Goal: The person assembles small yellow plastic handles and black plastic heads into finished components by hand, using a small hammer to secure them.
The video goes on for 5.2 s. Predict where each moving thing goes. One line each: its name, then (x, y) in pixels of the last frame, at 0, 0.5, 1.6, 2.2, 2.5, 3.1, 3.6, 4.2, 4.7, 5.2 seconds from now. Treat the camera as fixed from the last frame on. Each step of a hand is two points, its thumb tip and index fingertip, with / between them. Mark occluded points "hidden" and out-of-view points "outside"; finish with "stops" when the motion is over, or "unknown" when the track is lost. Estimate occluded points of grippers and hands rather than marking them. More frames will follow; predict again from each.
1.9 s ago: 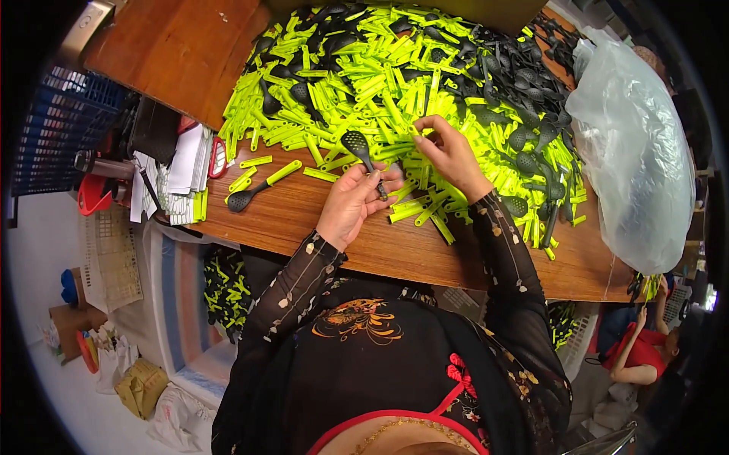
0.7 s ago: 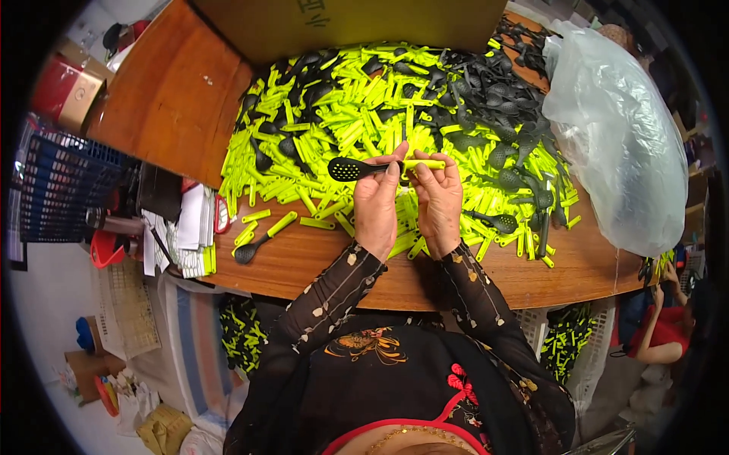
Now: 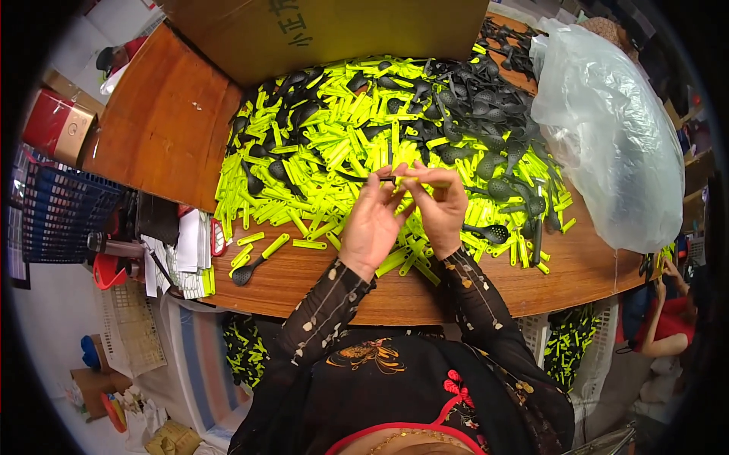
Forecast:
black slotted spoon head: (354, 177) (320, 210) (373, 234) (379, 231) (370, 236) (352, 242) (325, 265) (346, 263) (349, 264) hidden
yellow plastic handle: (410, 180) (401, 193) (405, 218) (414, 213) (406, 211) (381, 217) hidden hidden hidden hidden
yellow plastic handle: hidden hidden hidden hidden hidden hidden hidden (352, 181) (352, 195) (347, 194)
left hand: (368, 177)/(394, 173) (364, 199)/(375, 187) (376, 242)/(370, 236) (383, 240)/(379, 233) (379, 243)/(379, 229) (365, 245)/(368, 227) (320, 229)/(327, 221) (350, 219)/(355, 206) (355, 219)/(361, 204) (350, 216)/(357, 211)
right hand: (411, 182)/(422, 175) (390, 201)/(396, 178) (401, 223)/(395, 209) (412, 216)/(404, 206) (404, 212)/(397, 209) (365, 232)/(368, 211) (333, 192)/(323, 187) (354, 192)/(351, 156) (356, 204)/(346, 167) (347, 204)/(341, 173)

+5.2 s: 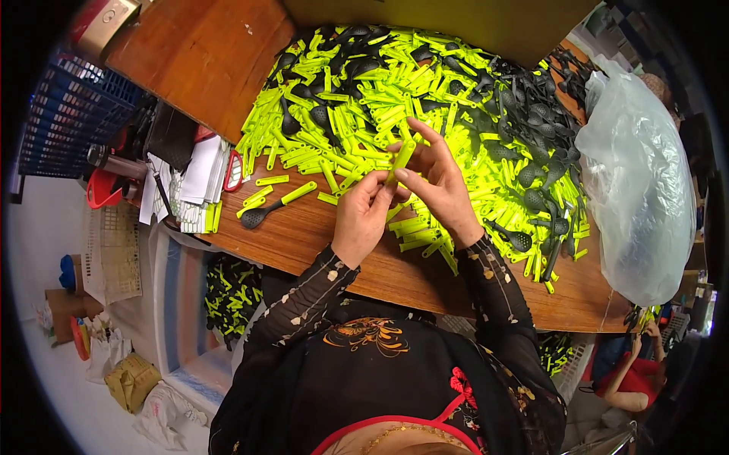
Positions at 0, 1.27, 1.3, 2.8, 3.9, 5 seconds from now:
black slotted spoon head: hidden (428, 146) (436, 158) (405, 218) (425, 202) (404, 228)
yellow plastic handle: (401, 160) (292, 185) stops
yellow plastic handle: hidden hidden hidden (446, 156) (448, 180) (470, 145)
left hand: (395, 183)/(402, 180) (425, 188)/(430, 166) (427, 186)/(432, 161) (417, 191)/(423, 177) (425, 207)/(436, 197) (409, 189)/(417, 181)
right hand: (399, 170)/(400, 137) (462, 152)/(457, 143) (454, 161)/(450, 152) (446, 157)/(441, 147) (436, 192)/(439, 179) (452, 141)/(457, 131)

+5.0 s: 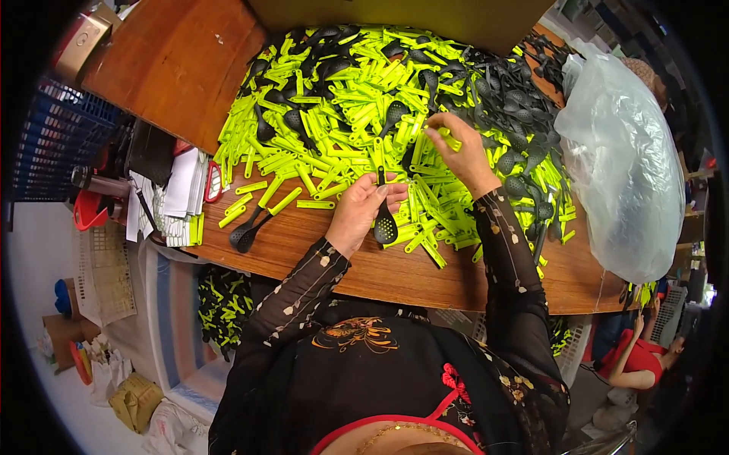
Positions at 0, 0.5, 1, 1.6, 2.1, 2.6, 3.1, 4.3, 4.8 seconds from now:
black slotted spoon head: (385, 225) (395, 237) (396, 240) (389, 244) (387, 241) hidden hidden (272, 232) (272, 232)
black slotted spoon head: (394, 114) (394, 114) (394, 114) (394, 114) (394, 114) (394, 114) (394, 114) (358, 239) (383, 201)
yellow plastic handle: hidden hidden (409, 165) (407, 181) (408, 181) (414, 177) (366, 200) (318, 202) (318, 202)
left hand: (387, 185)/(394, 176) (398, 196)/(407, 188) (406, 198)/(413, 187) (402, 199)/(409, 192) (401, 196)/(407, 190) (405, 197)/(410, 189) (357, 216)/(361, 212) (364, 208)/(366, 190) (387, 207)/(391, 187)
right hand: (427, 134)/(432, 124) (451, 142)/(447, 124) (418, 175)/(414, 155) (407, 186)/(401, 166) (409, 183)/(405, 166) (415, 176)/(409, 153) (388, 187)/(379, 174) (392, 173)/(386, 168) (404, 189)/(399, 184)

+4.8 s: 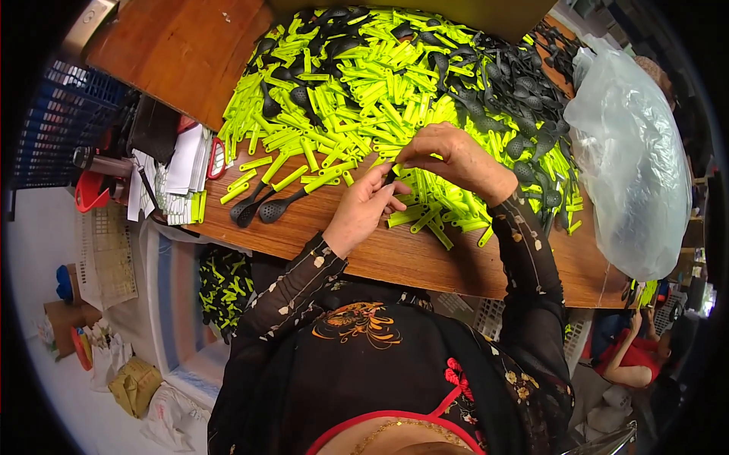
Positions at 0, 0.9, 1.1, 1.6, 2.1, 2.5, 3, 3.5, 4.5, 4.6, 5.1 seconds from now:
black slotted spoon head: (388, 179) (355, 244) (361, 246) (374, 221) (386, 211) (373, 210) (369, 209) (374, 211) (377, 218) stops
yellow plastic handle: (401, 165) (403, 199) (403, 195) hidden hidden hidden hidden hidden hidden hidden hidden
yellow plastic handle: hidden hidden hidden hidden hidden hidden hidden hidden (392, 145) (394, 148) (414, 138)
left hand: (393, 185)/(397, 165) (387, 204)/(405, 207) (390, 210)/(404, 213) (383, 181)/(390, 180) (393, 169)/(400, 159) (375, 169)/(383, 159) (371, 169)/(378, 159) (377, 171)/(383, 162) (391, 171)/(396, 162) (392, 170)/(396, 163) (399, 176)/(402, 159)
right hand: (410, 166)/(406, 160) (419, 206)/(404, 201) (416, 201)/(404, 195) (432, 113)/(428, 107) (416, 134)/(406, 128) (432, 129)/(431, 119) (392, 108)/(396, 94) (394, 111)/(392, 91) (395, 145)/(392, 130) (398, 144)/(395, 129) (425, 134)/(423, 119)

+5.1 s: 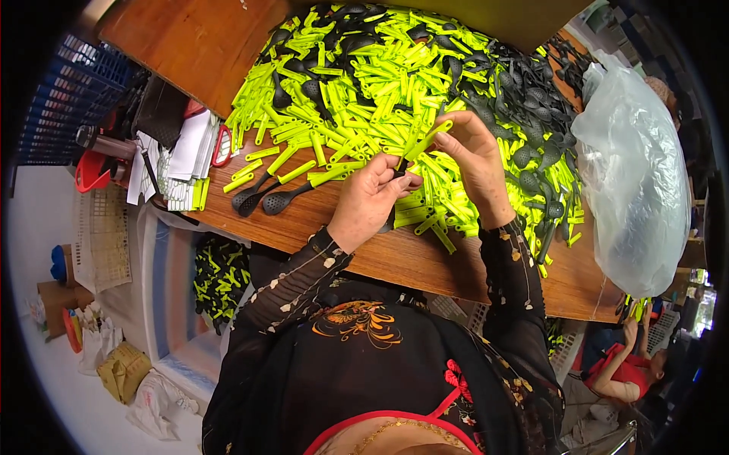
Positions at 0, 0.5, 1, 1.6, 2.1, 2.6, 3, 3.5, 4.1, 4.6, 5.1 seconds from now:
black slotted spoon head: (388, 216) (386, 228) hidden hidden (298, 203) stops
black slotted spoon head: hidden hidden hidden hidden (480, 115) (422, 170) (395, 190) (404, 196) (393, 201) (383, 196) (397, 212)
yellow plastic handle: (427, 140) (416, 157) (420, 156) (379, 190) hidden hidden hidden hidden hidden (350, 183) (350, 183)
left hand: (409, 177)/(412, 160) (409, 182)/(412, 165) (406, 178)/(407, 172) (354, 206)/(354, 197) (396, 196)/(404, 175) (416, 171)/(415, 159) (409, 169)/(414, 158) (414, 169)/(421, 159) (403, 172)/(407, 160) (390, 164)/(395, 155) (409, 183)/(413, 172)
right hand: (438, 137)/(437, 122) (423, 152)/(422, 135) (421, 160)/(422, 127) (441, 151)/(434, 139) (476, 121)/(474, 112) (433, 147)/(430, 133) (449, 139)/(446, 132) (452, 130)/(456, 127) (450, 140)/(446, 131) (438, 165)/(438, 158) (443, 151)/(433, 151)

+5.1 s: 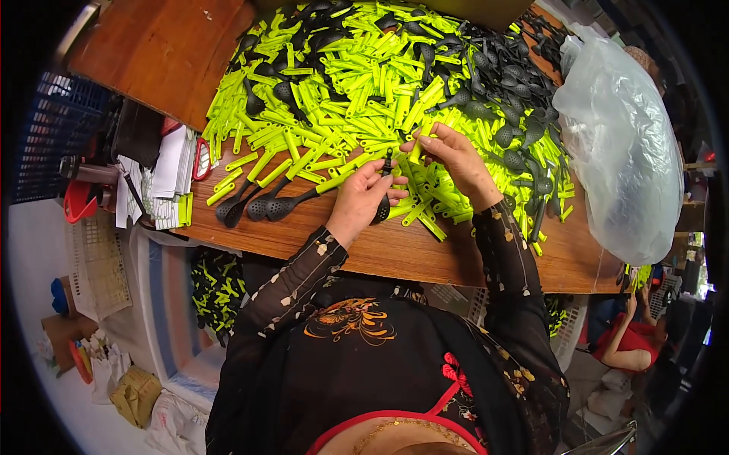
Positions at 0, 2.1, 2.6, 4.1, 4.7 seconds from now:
black slotted spoon head: hidden (373, 204) (383, 214) hidden (298, 192)
black plastic utensil head: (458, 99) (458, 99) (458, 99) (458, 99) (443, 110)
yellow plastic handle: hidden hidden (401, 149) (393, 178) hidden
left hand: (391, 174)/(394, 162) (374, 164)/(383, 157) (390, 175)/(398, 163) (382, 197)/(386, 195) (381, 182)/(381, 155)
right hand: (422, 138)/(412, 139) (412, 122)/(403, 116) (399, 149)/(388, 135) (387, 182)/(375, 175) (447, 118)/(447, 110)

